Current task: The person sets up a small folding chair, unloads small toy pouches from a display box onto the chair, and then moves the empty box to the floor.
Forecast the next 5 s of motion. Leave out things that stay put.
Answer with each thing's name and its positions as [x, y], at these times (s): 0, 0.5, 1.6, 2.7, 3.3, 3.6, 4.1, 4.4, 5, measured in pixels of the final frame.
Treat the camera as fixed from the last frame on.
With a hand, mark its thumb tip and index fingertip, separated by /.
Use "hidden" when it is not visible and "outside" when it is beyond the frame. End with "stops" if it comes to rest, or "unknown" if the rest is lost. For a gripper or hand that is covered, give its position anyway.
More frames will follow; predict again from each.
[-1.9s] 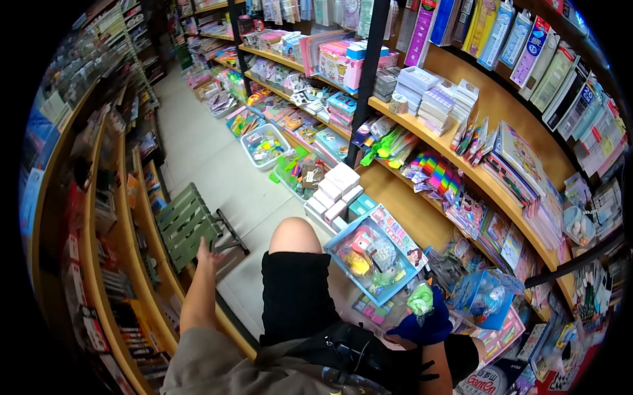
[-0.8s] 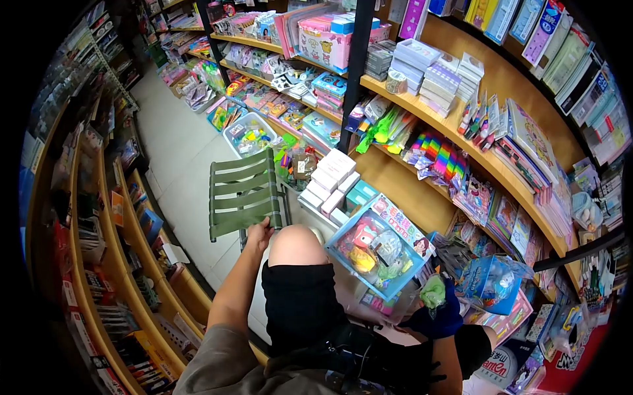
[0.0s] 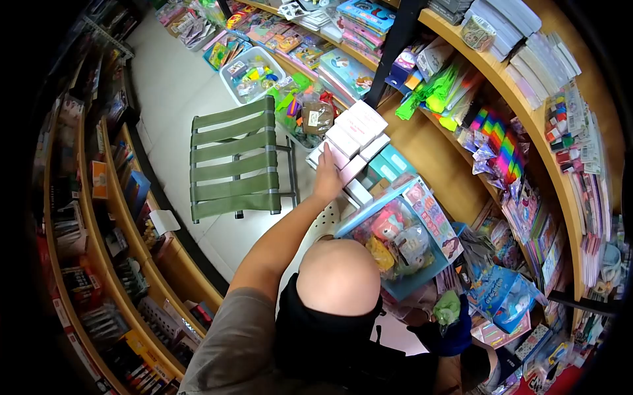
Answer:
blue cloth: [450, 333] [450, 323] [452, 329] [454, 341] [472, 343] [478, 350] [480, 359] [486, 366] [476, 354]
green plush pouch: [447, 308] [448, 301] [451, 304] [455, 316] [480, 316] [493, 325] [506, 334] [511, 342] [489, 331]
left hand: [337, 170]/[324, 142] [338, 163]/[341, 137] [318, 159]/[323, 150] [315, 177]/[330, 169] [447, 365]/[477, 344] [446, 369]/[475, 356] [425, 375]/[451, 368] [451, 349]/[460, 346] [468, 338]/[456, 306]
right hand: [417, 330]/[461, 296] [433, 311]/[446, 293] [423, 323]/[464, 293] [426, 336]/[468, 301] [494, 316]/[486, 303] [508, 324]/[502, 314] [512, 334]/[512, 318] [505, 345]/[519, 327] [503, 329]/[502, 315]

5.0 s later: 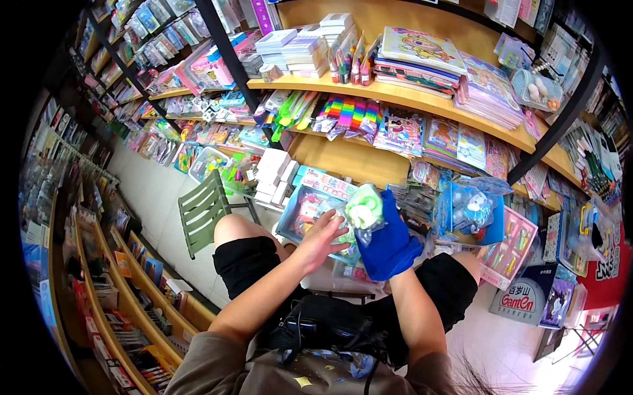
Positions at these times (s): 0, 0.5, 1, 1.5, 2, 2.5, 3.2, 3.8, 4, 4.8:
blue cloth: [388, 242] [381, 242] [388, 247] [383, 246] [389, 242] [383, 238] [399, 243] [396, 248] [392, 245] [358, 229]
green plush pouch: [364, 209] [301, 196] [196, 210] [203, 210] stops
pale blue plush pouch: [334, 214] [334, 214] [334, 214] [334, 214] [334, 214] [332, 217] [361, 227] [372, 234] [369, 235] [180, 212]
left hand: [335, 217]/[337, 213] [301, 205]/[283, 191] [205, 213]/[188, 207] [237, 188]/[228, 175] [319, 217]/[321, 214] [326, 199]/[329, 195] [347, 196]/[360, 192] [380, 263]/[383, 225] [355, 260]/[378, 233] [186, 226]/[175, 209]
right hand: [387, 203]/[372, 194] [363, 218]/[364, 203] [382, 215]/[380, 213] [365, 233]/[368, 233] [375, 221]/[376, 226] [374, 220]/[375, 210] [389, 207]/[373, 206] [379, 212]/[360, 212] [370, 220]/[360, 219] [349, 208]/[353, 207]

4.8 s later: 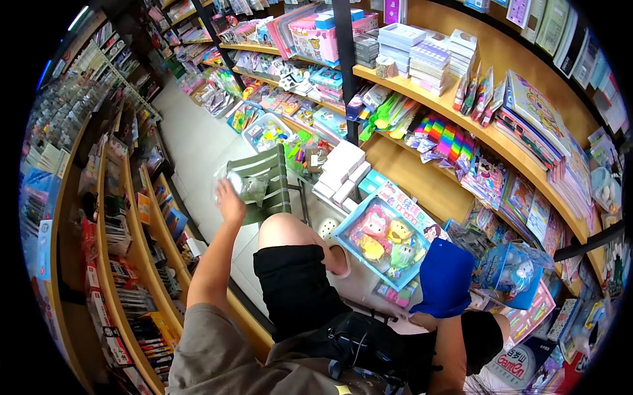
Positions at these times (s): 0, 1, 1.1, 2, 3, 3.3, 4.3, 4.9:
blue cloth: [444, 278] [448, 283] [448, 282] [435, 288] [445, 290] [451, 300] [438, 288] [436, 288]
pale blue plush pouch: [232, 184] [248, 209] stops
yellow plush pouch: [372, 248] [372, 248] [372, 248] [416, 267] [421, 271] [430, 272] [259, 172] [246, 176]
left hand: [236, 200]/[228, 178] [325, 206]/[328, 190] [355, 233]/[367, 221] [429, 261]/[429, 261] [422, 269]/[427, 260] [424, 269]/[422, 248] [271, 183]/[250, 164] [247, 172]/[230, 163]
right hand: [443, 255]/[446, 255] [461, 258]/[458, 257] [459, 257]/[456, 258] [423, 270]/[423, 261] [442, 257]/[432, 249] [443, 274]/[442, 258] [438, 270]/[428, 266] [449, 268]/[440, 272]

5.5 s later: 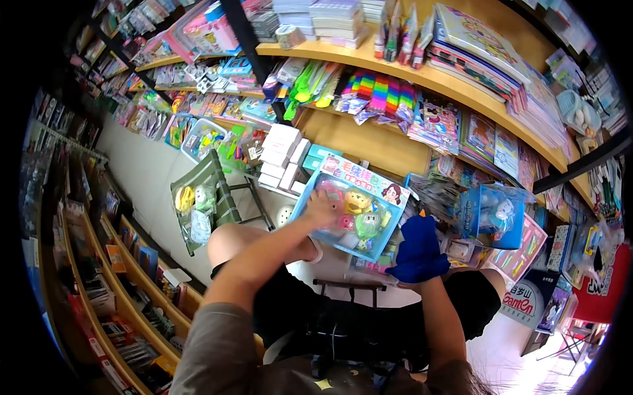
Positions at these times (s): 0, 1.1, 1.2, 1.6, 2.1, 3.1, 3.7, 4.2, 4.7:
blue cloth: [419, 251] [423, 271] [426, 266] [418, 268] [404, 282] [399, 265] [404, 269] [411, 256] [419, 246]
pink plush pouch: [332, 197] [405, 241] [400, 236] [402, 238] [395, 239] [184, 226] stops
left hand: [337, 210]/[321, 192] [399, 236]/[394, 219] [387, 228]/[381, 211] [415, 262]/[404, 228] [402, 262]/[395, 227] [184, 225]/[170, 230] [179, 217]/[169, 221] [345, 219]/[343, 204] [368, 226]/[365, 206]
right hand: [401, 240]/[405, 235] [406, 249]/[396, 239] [419, 239]/[400, 232] [412, 240]/[400, 229] [391, 247]/[381, 240] [406, 236]/[385, 241] [392, 252]/[384, 247] [391, 255]/[392, 247] [396, 245]/[398, 232]

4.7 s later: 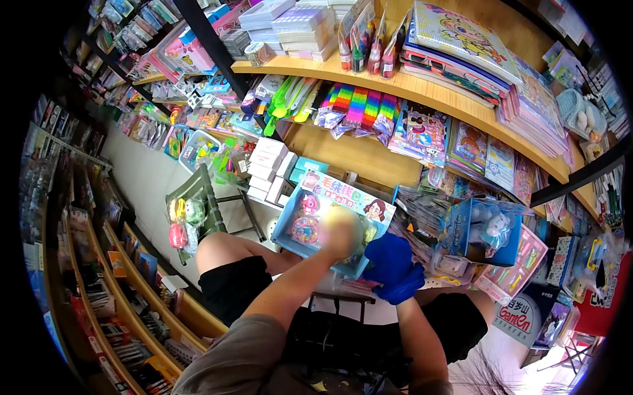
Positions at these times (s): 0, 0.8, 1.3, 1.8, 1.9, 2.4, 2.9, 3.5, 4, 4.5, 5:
blue cloth: [394, 268] [401, 276] [394, 289] [370, 284] [371, 281] [373, 281] [382, 275] [406, 265] [406, 269] [386, 279] [394, 288]
green plush pouch: [366, 233] [381, 263] [383, 265] [302, 201] [248, 185] [180, 209] [177, 213] stops
yellow plush pouch: [341, 218] [341, 218] [341, 218] [341, 218] [341, 218] [341, 218] [341, 218] [341, 218] [351, 221] [372, 260] [374, 265]
left hand: [352, 241]/[348, 220] [384, 279]/[379, 257] [378, 296]/[377, 262] [300, 228]/[277, 199] [246, 204]/[224, 187] [186, 216]/[163, 209] [216, 193]/[206, 181] [344, 225]/[330, 209] [355, 231]/[341, 211] [384, 266]/[383, 257] [360, 258]/[358, 249]
right hand: [370, 266]/[372, 253] [390, 251]/[382, 245] [378, 264]/[373, 250] [359, 262]/[349, 254] [359, 264]/[353, 253] [351, 275]/[351, 259] [361, 266]/[360, 252] [391, 263]/[398, 243] [412, 255]/[400, 243] [380, 258]/[372, 249] [388, 255]/[380, 250]

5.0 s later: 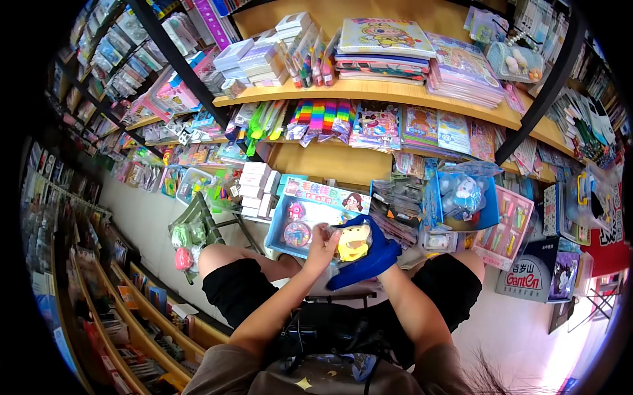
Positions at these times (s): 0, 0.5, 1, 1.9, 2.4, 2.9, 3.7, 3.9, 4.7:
blue cloth: [374, 257] [355, 267] [378, 245] [367, 263] stops
yellow plush pouch: [354, 242] [341, 232] [187, 218] [201, 245] [205, 248] [202, 247] [202, 248] [202, 249] [199, 254]
left hand: [336, 234]/[335, 228] [346, 247]/[336, 218] [198, 220]/[179, 210] [214, 246]/[184, 240] [203, 248]/[189, 242] [200, 245]/[190, 247] [202, 250]/[191, 248] [201, 251]/[190, 248] [207, 253]/[185, 256]
right hand: [361, 227]/[353, 224] [328, 257]/[328, 240] [367, 225]/[368, 231] [354, 273]/[355, 262] [359, 275]/[357, 261] [362, 261]/[355, 248] [353, 268]/[359, 256] [352, 263]/[361, 255] [352, 244]/[355, 250]

